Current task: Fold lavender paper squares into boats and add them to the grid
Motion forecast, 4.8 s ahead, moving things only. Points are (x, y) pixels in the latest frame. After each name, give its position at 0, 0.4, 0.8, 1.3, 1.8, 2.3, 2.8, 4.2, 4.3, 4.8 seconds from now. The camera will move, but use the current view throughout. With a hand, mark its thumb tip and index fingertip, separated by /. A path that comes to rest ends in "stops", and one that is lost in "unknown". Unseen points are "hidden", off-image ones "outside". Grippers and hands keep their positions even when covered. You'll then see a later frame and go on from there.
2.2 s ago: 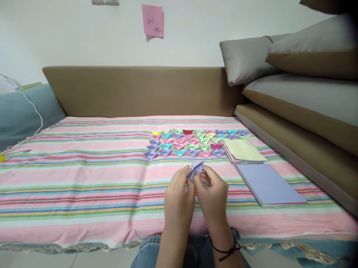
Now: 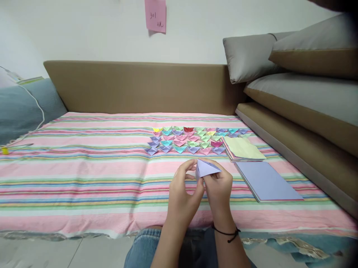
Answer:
folded lavender paper: (205, 169) (206, 178) (202, 178) (200, 177) (191, 171) (189, 173) (186, 171) (201, 185) stops
left hand: (200, 179)/(197, 162) (197, 176)/(195, 167) (201, 190)/(194, 166) (191, 177)/(190, 174) (187, 177)/(191, 164) (182, 176)/(188, 165) (190, 176)/(184, 167) (192, 175)/(187, 170) (193, 176)/(186, 170) (192, 177)/(184, 168)
right hand: (201, 169)/(200, 160) (198, 173)/(193, 167) (198, 178)/(196, 170) (196, 176)/(194, 168) (194, 172)/(187, 162) (198, 173)/(189, 164) (191, 173)/(188, 163) (195, 179)/(192, 176) (194, 179)/(192, 176) (195, 179)/(188, 176)

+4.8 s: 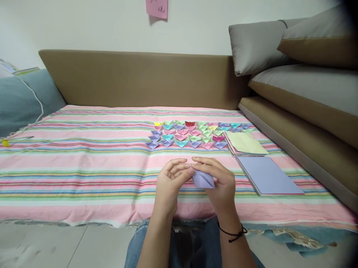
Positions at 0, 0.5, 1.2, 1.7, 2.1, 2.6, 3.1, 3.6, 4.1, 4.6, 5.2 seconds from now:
folded lavender paper: (203, 179) (200, 176) (204, 185) (204, 183) (204, 182) (196, 177) (191, 172) (193, 172) (192, 170) (194, 172) (196, 170)
left hand: (194, 169)/(186, 161) (192, 169)/(183, 159) (193, 168)/(189, 164) (194, 172)/(186, 161) (194, 171)/(186, 159) (185, 164)/(178, 159) (182, 164)/(172, 159) (185, 165)/(173, 159) (189, 170)/(182, 163) (188, 167)/(189, 167) (187, 168)/(175, 156)
right hand: (197, 172)/(191, 168) (198, 172)/(196, 165) (199, 175)/(197, 175) (198, 174)/(198, 165) (199, 174)/(199, 162) (202, 171)/(193, 172) (203, 164)/(200, 148) (191, 172)/(196, 155) (191, 170)/(200, 151) (191, 171)/(201, 153) (193, 169)/(203, 153)

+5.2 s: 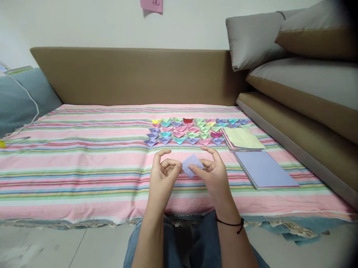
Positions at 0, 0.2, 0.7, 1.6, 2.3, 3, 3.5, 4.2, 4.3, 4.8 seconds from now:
folded lavender paper: (192, 165) (191, 165) (187, 164) (187, 170) (187, 172) (190, 164) (187, 170) (188, 169) (188, 169) (189, 166)
left hand: (184, 164)/(171, 152) (187, 166)/(175, 154) (179, 162)/(178, 157) (184, 163)/(182, 160) (185, 165)/(184, 167) (187, 164)/(177, 156) (184, 165)/(173, 151) (183, 163)/(170, 150) (183, 163)/(171, 150) (183, 163)/(175, 153)
right hand: (189, 164)/(200, 149) (189, 165)/(201, 147) (191, 164)/(192, 157) (189, 165)/(193, 161) (188, 168)/(192, 165) (197, 160)/(203, 154) (184, 173)/(186, 169) (183, 169)/(184, 173) stops

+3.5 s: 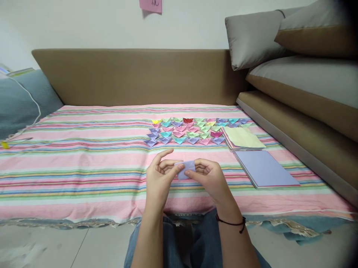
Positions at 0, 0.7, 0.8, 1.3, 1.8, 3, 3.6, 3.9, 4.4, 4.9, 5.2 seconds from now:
folded lavender paper: (187, 169) (188, 169) (188, 169) (189, 166) (187, 169) (184, 157) (186, 163) (189, 166) (185, 170) stops
left hand: (184, 165)/(173, 151) (183, 163)/(170, 150) (183, 163)/(171, 150) (183, 162)/(175, 153) (187, 163)/(174, 151) (182, 162)/(172, 156) (187, 164)/(184, 163) (189, 169)/(185, 166) (187, 166)/(185, 170) (183, 163)/(181, 175) (183, 163)/(182, 173)
right hand: (184, 172)/(186, 168) (183, 168)/(184, 172) (183, 169)/(184, 172) (185, 168)/(185, 170) (181, 170)/(183, 174) (189, 161)/(189, 155) (187, 164)/(189, 160) (191, 163)/(192, 164) (190, 163)/(188, 168) (189, 164)/(190, 172) (191, 162)/(191, 171)

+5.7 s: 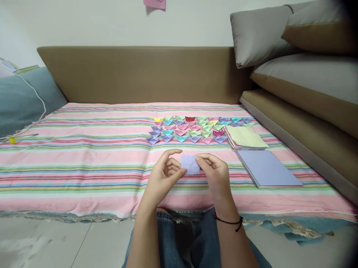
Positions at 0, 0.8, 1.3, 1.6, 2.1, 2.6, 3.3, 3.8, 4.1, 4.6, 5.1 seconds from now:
folded lavender paper: (191, 165) (185, 161) (183, 163) (183, 159) (186, 163) (189, 169) (189, 169) (189, 171) (184, 163) (185, 161) (185, 165)
left hand: (187, 169)/(183, 152) (180, 162)/(180, 155) (180, 164)/(180, 158) (181, 161)/(176, 160) (182, 160)/(178, 161) (193, 180)/(193, 166) (192, 183)/(195, 166) (185, 178)/(196, 169) (182, 168)/(190, 165) (184, 167)/(185, 161) (188, 164)/(189, 165)
right hand: (196, 158)/(195, 160) (189, 162)/(192, 153) (190, 163)/(190, 163) (186, 164)/(192, 151) (194, 163)/(188, 161) (193, 159)/(198, 159) (194, 161)/(194, 158) (192, 163)/(191, 159) (194, 161)/(192, 154) (194, 163)/(191, 163) (190, 164)/(190, 161)

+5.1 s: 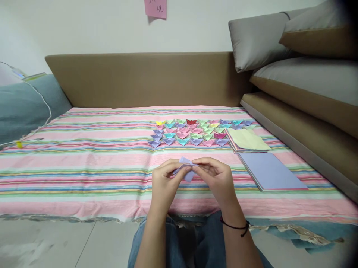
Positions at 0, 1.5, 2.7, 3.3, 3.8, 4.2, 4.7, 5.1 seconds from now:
folded lavender paper: (187, 167) (191, 174) (196, 164) (192, 163) (185, 162) (187, 163) (189, 162) (187, 166)
left hand: (190, 167)/(192, 168) (186, 166)/(182, 161) (191, 169)/(184, 163) (191, 168)/(188, 169) (189, 165)/(182, 172) (183, 160)/(183, 170) (181, 163)/(183, 159) (186, 171)/(188, 159)
right hand: (193, 167)/(193, 164) (192, 165)/(198, 154) (195, 163)/(209, 147) (195, 165)/(207, 151) (194, 163)/(205, 151) (192, 167)/(193, 162) (197, 163)/(197, 161) (198, 167)/(194, 166)

